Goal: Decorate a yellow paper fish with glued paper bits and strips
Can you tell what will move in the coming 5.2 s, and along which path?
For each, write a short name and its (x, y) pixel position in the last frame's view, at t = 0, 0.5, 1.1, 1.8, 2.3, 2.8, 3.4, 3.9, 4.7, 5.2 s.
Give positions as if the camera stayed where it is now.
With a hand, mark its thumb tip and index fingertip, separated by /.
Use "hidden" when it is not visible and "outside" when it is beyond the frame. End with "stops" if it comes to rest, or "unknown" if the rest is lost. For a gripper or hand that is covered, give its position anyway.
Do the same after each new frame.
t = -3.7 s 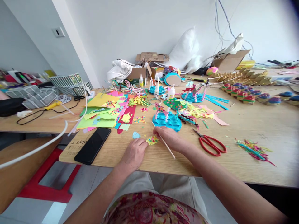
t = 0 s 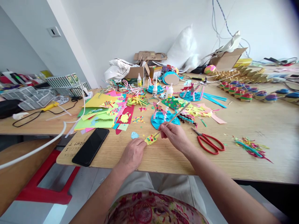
thin wooden stick: (172, 120) (168, 125) (179, 122) (172, 123) (169, 125) (176, 122) (180, 122) (210, 134) (203, 150) (206, 149)
left hand: (143, 147)/(147, 146) (143, 147)/(147, 148) (142, 147)/(148, 147) (143, 147)/(148, 147) (144, 146)/(147, 148) (143, 146)/(148, 146) (142, 147)/(148, 147) (142, 147)/(147, 147) (142, 143)/(146, 140) (143, 142)/(147, 141)
right hand: (161, 125)/(161, 135) (157, 131)/(159, 140) (164, 127)/(164, 136) (160, 129)/(162, 138) (159, 130)/(161, 138) (162, 128)/(163, 137) (165, 128)/(165, 137) (179, 131)/(174, 135) (193, 142)/(186, 136) (194, 142)/(188, 135)

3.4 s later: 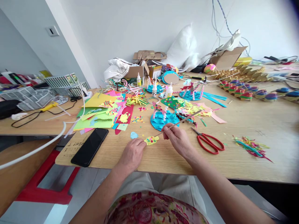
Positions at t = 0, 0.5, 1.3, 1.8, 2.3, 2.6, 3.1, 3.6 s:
thin wooden stick: (179, 123) (209, 134) (203, 150) (205, 149) (198, 145) stops
left hand: (141, 147)/(147, 147) (141, 147)/(147, 146) (142, 143)/(145, 139) (143, 142)/(146, 141) (142, 140)/(146, 140) (143, 140)/(148, 138) stops
right hand: (164, 127)/(165, 137) (178, 131)/(174, 135) (193, 142)/(186, 136) (193, 142)/(188, 134) (192, 139)/(188, 137) (176, 143)/(172, 140) (161, 137)/(157, 138) (162, 138)/(158, 139)

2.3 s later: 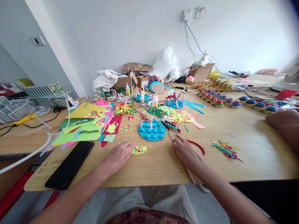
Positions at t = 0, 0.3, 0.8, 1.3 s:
right hand: (177, 146)/(173, 144) (162, 152)/(158, 149) (148, 147)/(145, 147) (149, 147)/(146, 149)

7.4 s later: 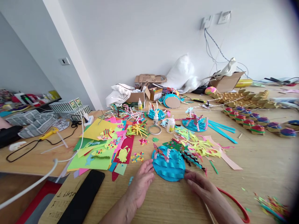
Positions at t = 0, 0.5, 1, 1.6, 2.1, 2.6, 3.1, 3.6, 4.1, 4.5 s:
thin wooden stick: (204, 203) (204, 203) (204, 203) (211, 212) (203, 205) (203, 205) (225, 198) (233, 194) (226, 195) (226, 195)
round blue paper wave base with pink posts: (169, 164) (166, 158) (164, 152) stops
left hand: (155, 174)/(154, 160) (153, 166)/(151, 156) (152, 158)/(151, 150) (162, 179)/(164, 174) (159, 191)/(168, 189) (155, 189)/(164, 187) (150, 184)/(156, 183) (135, 171)/(139, 170) (128, 170)/(128, 176) (116, 164)/(122, 160)
right hand: (186, 179)/(185, 179) (181, 173)/(180, 172) (179, 164)/(177, 162) (207, 205)/(204, 208) (209, 209)/(202, 212) (210, 210)/(205, 214) (223, 199)/(223, 205) (242, 199)/(238, 201) unknown

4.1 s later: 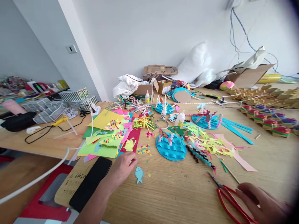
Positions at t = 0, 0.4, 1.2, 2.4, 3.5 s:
plain yellow paper fish: (130, 145) (130, 145) hidden (149, 163) (169, 182)
left hand: (135, 161)/(135, 166) (123, 154)/(128, 151) unknown

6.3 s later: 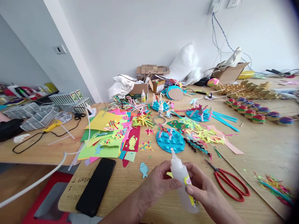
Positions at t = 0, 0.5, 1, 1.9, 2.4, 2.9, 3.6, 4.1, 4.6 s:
clear glue bottle with yellow label: (184, 184) (183, 178) (217, 174) (183, 161) (180, 159) (179, 159) stops
left hand: (185, 185)/(185, 168) (175, 170)/(176, 165) (184, 198)/(186, 200) (171, 194)/(169, 176) (171, 193)/(170, 176) (170, 190)/(169, 177) stops
right hand: (185, 185)/(179, 174) (189, 188)/(187, 175) (207, 176)/(205, 165) (176, 166)/(178, 161) (173, 166)/(176, 160) (172, 165)/(175, 162) (170, 164)/(173, 159) stops

